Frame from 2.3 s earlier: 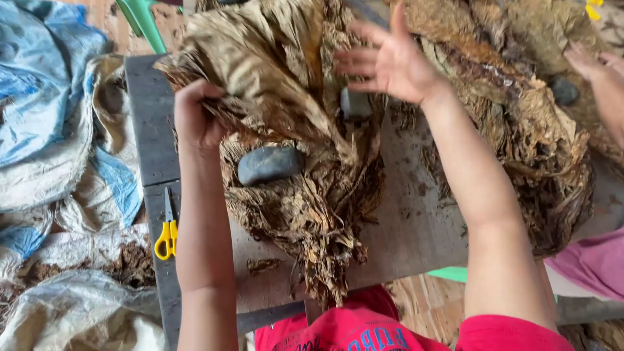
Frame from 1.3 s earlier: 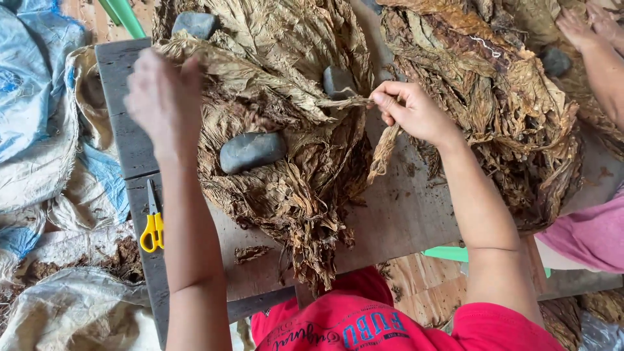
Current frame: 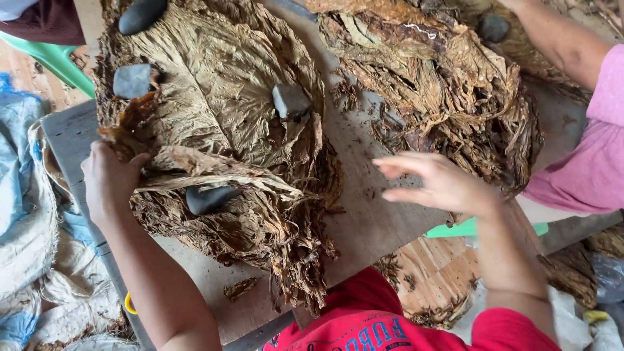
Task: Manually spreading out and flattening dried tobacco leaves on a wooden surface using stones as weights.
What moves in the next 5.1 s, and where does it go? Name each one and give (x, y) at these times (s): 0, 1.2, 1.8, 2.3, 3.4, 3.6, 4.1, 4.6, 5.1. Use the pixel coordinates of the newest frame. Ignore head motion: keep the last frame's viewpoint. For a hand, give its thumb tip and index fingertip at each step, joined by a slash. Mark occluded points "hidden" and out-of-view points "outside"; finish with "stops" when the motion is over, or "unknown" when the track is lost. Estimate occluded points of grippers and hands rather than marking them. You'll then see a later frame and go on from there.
broad tan tobacco leaf: (200, 168) (190, 108) (192, 135) (127, 16) (216, 137) (213, 134) (195, 124) (205, 113) (207, 111)
left hand: (150, 157)/(115, 157) (190, 128)/(182, 127) (182, 149)/(169, 168) (35, 13)/outside (155, 121)/(127, 126) (164, 113)/(148, 110) (99, 137)/(94, 120) (116, 146)/(93, 113) (122, 145)/(78, 125)
right hand: (389, 200)/(374, 163) (204, 128)/(209, 135) (184, 116)/(195, 124) outside (243, 95)/(224, 79) (182, 134)/(157, 110) (182, 140)/(171, 109) (246, 27)/(247, 27) (243, 47)/(239, 35)

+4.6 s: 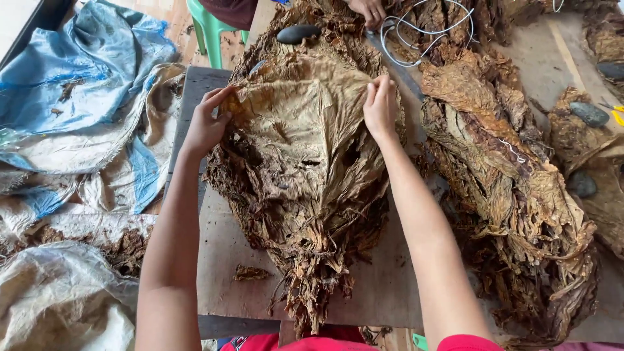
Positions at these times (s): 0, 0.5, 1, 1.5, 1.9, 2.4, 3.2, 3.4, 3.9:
large oblong grey stone: (274, 187) (274, 187) (272, 184) (270, 182) (292, 247) (313, 188) stops
broad tan tobacco leaf: (307, 127) (308, 126) (303, 133) (316, 124) (311, 135) (311, 135) (303, 121) (301, 120) (293, 121)
left hand: (232, 116)/(234, 86) (235, 117)/(217, 88) (278, 193)/(297, 172) (300, 153)/(326, 145) (278, 184)/(305, 181) (271, 235)/(281, 220) (261, 117)/(238, 116) (248, 106)/(240, 108) (219, 126)/(224, 120)
right hand: (372, 82)/(372, 83) (364, 95)/(366, 86) (299, 146)/(297, 124) (283, 199)/(283, 174) (300, 271)/(277, 233) (316, 208)/(309, 179) (264, 177)/(260, 119) (264, 177)/(262, 120) (264, 172)/(256, 122)

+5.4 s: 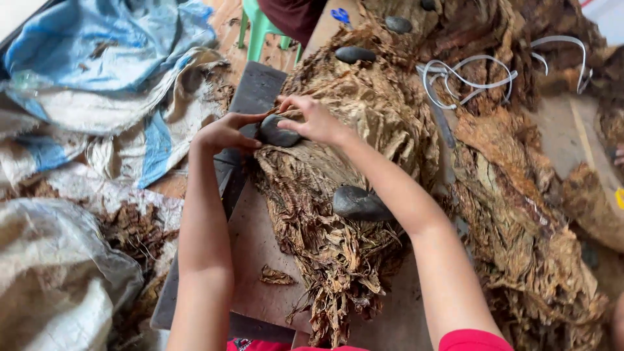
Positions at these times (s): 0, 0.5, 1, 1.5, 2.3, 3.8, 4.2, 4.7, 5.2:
chunky angular grey stone: hidden hidden hidden hidden (383, 147) (417, 191) stops
dark smooth oval stone: (355, 55) (355, 55) (355, 55) (355, 55) (355, 55) (355, 55) (359, 52) (377, 42) (381, 142)
broad tan tobacco leaf: (346, 141) (355, 137) (359, 140) (378, 131) (372, 151) (345, 146) (366, 143) (353, 141) (344, 140)
left hand: (263, 146)/(266, 116) (370, 157)/(372, 129) (412, 209)/(414, 214) (397, 176)/(401, 167) (374, 168)/(365, 128) (336, 61)/(338, 60) (353, 65)/(350, 41) (369, 38)/(364, 41) (366, 153)/(374, 128)
right hand: (277, 127)/(282, 113) (389, 102)/(399, 100) (390, 130)/(390, 133) (414, 146)/(425, 110) (415, 158)/(414, 164) (384, 92)/(384, 86) (366, 96)/(363, 96) (363, 94)/(362, 90) (349, 65)/(356, 64)

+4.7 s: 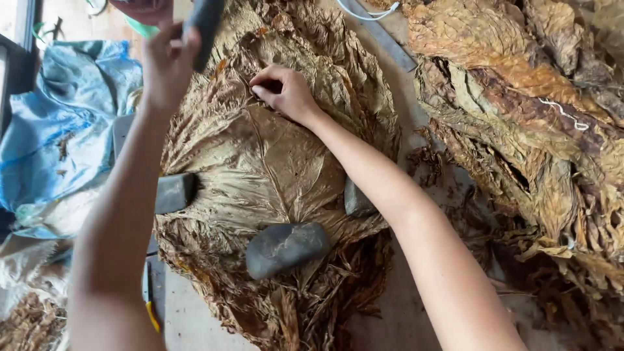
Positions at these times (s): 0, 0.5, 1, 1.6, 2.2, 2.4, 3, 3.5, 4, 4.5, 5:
dark smooth oval stone: (204, 29) (265, 178) (258, 138) (234, 34) (233, 26) (223, 28) stops
broad tan tobacco leaf: (268, 161) (271, 152) (261, 151) (274, 146) (285, 142) (281, 145) (261, 147) stops
left hand: (195, 28)/(201, 29) (272, 187)/(269, 146) (269, 149)/(265, 108) (242, 52)/(226, 11) (236, 39)/(216, 10) (264, 53)/(248, 31) (220, 90)/(221, 66) (199, 104)/(190, 82) (242, 131)/(210, 110) (238, 208)/(233, 172) (253, 301)/(254, 273)
right hand: (253, 91)/(250, 86) (221, 60)/(238, 47) (211, 5)/outside unknown

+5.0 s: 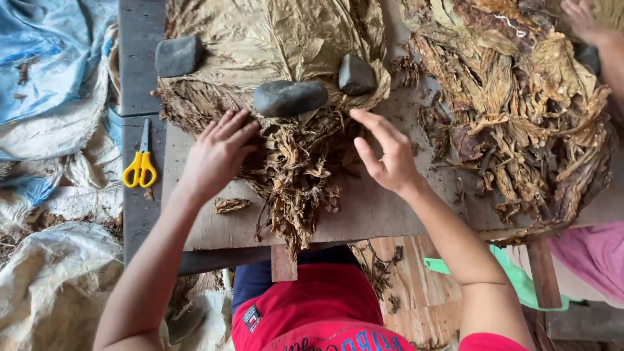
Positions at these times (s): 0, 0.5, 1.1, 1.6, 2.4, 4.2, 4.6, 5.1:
dark olive-brown tobacco leaf: hidden hidden hidden hidden hidden outside outside (329, 49)
left hand: (257, 149)/(260, 126) (222, 133)/(235, 126) (236, 112)/(238, 101) (234, 116)/(241, 110) (262, 102)/(257, 53) (251, 34)/(268, 29) (336, 8)/outside (353, 51)/(347, 42)
right hand: (355, 140)/(350, 115) (353, 129)/(348, 119) (271, 121)/(273, 85) (282, 114)/(272, 71) (305, 83)/(290, 73) outside (420, 157)/(424, 91) (382, 26)/(359, 42)

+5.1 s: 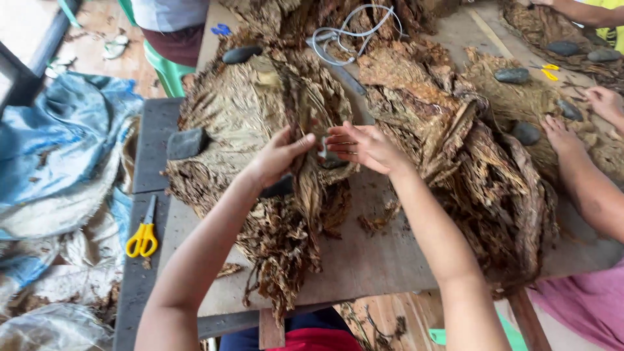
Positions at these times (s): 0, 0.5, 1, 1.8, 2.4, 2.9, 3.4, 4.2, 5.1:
dark olive-brown tobacco leaf: (300, 137) (260, 94) (268, 99) (281, 121) (296, 113) (283, 111) (282, 95) (266, 129) (265, 130)
left hand: (318, 138)/(315, 131) (254, 85)/(254, 95) (253, 87)/(253, 89) (268, 113)/(247, 109) (260, 94)/(268, 106) (256, 97)/(250, 88) (290, 66)/(258, 28) (238, 140)/(250, 132) (272, 152)/(236, 122)
right hand: (339, 120)/(325, 130) (258, 79)/(256, 68) (270, 83)/(266, 79) (291, 84)/(292, 103) (311, 92)/(306, 80) (309, 103)/(310, 77) (275, 103)/(282, 108) (292, 141)/(280, 132) (301, 152)/(302, 134)

